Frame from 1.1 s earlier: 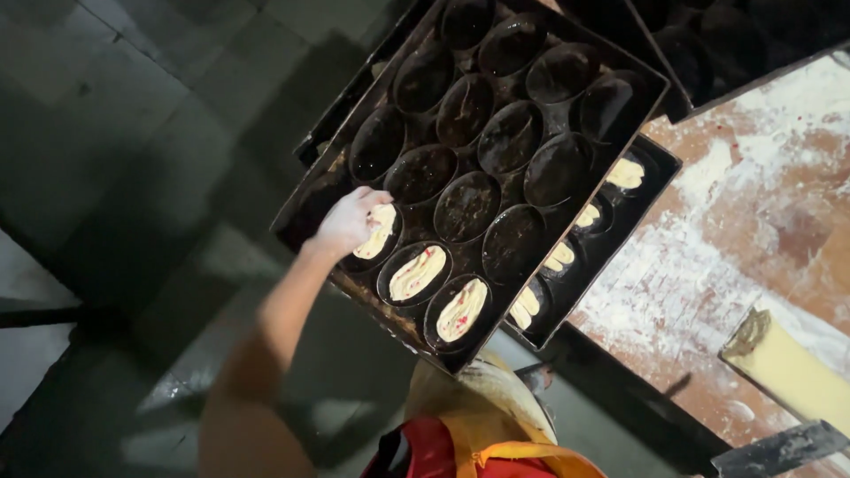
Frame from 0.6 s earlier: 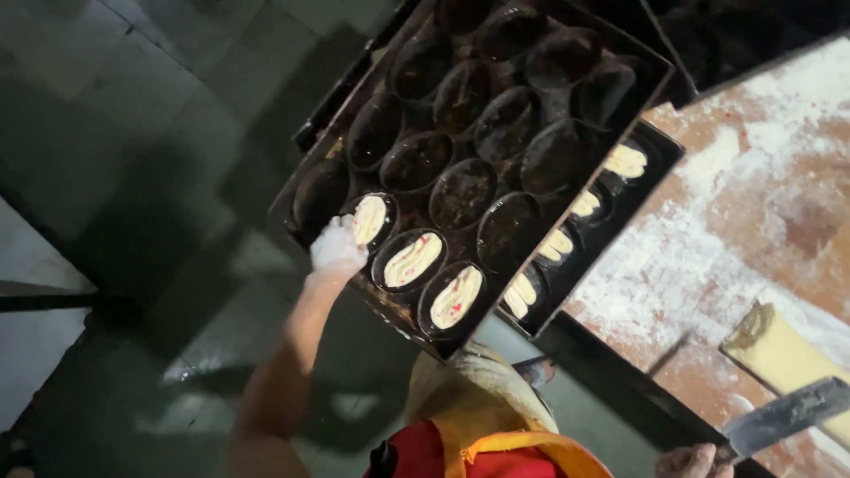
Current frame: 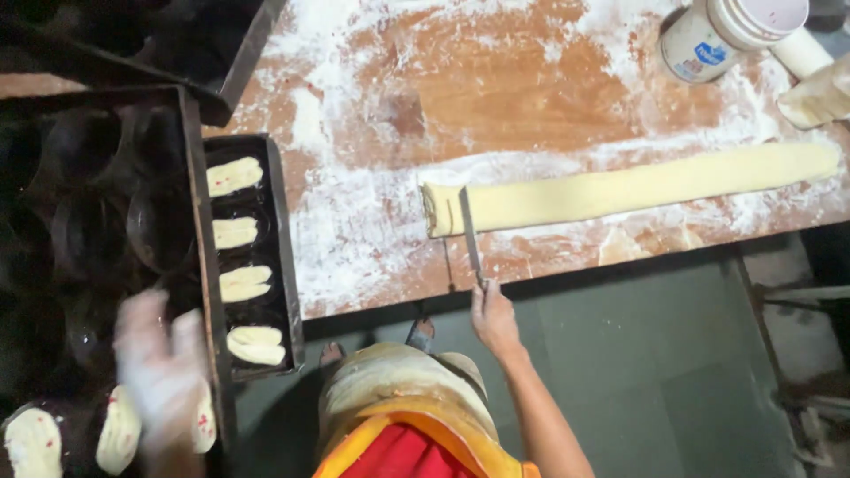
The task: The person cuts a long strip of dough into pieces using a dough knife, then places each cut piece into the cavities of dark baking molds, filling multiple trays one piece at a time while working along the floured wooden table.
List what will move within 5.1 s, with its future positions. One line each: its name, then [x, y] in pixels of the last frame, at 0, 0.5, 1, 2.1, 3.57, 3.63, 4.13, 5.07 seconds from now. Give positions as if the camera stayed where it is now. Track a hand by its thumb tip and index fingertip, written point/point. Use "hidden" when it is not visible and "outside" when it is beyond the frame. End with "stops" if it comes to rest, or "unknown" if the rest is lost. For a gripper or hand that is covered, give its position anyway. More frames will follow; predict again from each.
dough knife: [471, 242] [469, 232] [467, 241] [440, 234] hidden hidden hidden [410, 236]
cut dough piece with red bits: hidden [461, 222] [458, 225] [430, 242] outside outside outside outside
left hand: [192, 315]/[160, 303] [457, 203]/[449, 187] [475, 197]/[465, 187] [428, 243]/[422, 222] outside outside outside outside
right hand: [477, 287]/[485, 288] [471, 276]/[479, 271] [464, 279]/[484, 271] [442, 275]/[439, 275] unknown

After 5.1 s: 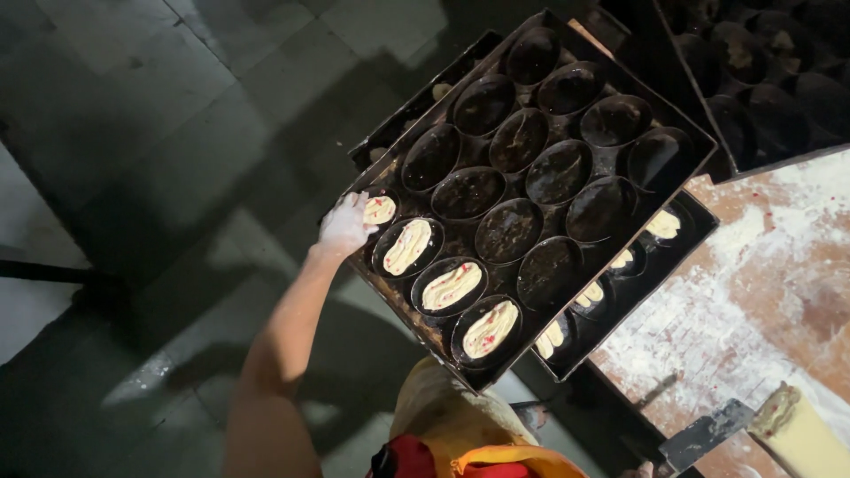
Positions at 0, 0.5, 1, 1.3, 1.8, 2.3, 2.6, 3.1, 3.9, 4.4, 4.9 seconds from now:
dough knife: [701, 438] [708, 450] outside outside outside outside outside [744, 476] [743, 375] [798, 432] outside
cut dough piece with red bits: [377, 210] [387, 254] stops
cut dough piece with red bits: hidden hidden hidden hidden [764, 468] [742, 474] [741, 473] [737, 459] [658, 357] [528, 291] [525, 299]
left hand: [375, 228]/[363, 193] [378, 243]/[370, 214] [494, 322]/[495, 315] [678, 437]/[681, 415] [745, 476]/[751, 448] [806, 470]/[798, 452] [797, 462]/[797, 451] [745, 450]/[745, 411] [676, 350]/[666, 321] [540, 293]/[534, 259] [518, 325]/[504, 288]
right hand: [680, 409]/[675, 408] outside outside outside outside outside outside outside [721, 456]/[733, 456] outside outside

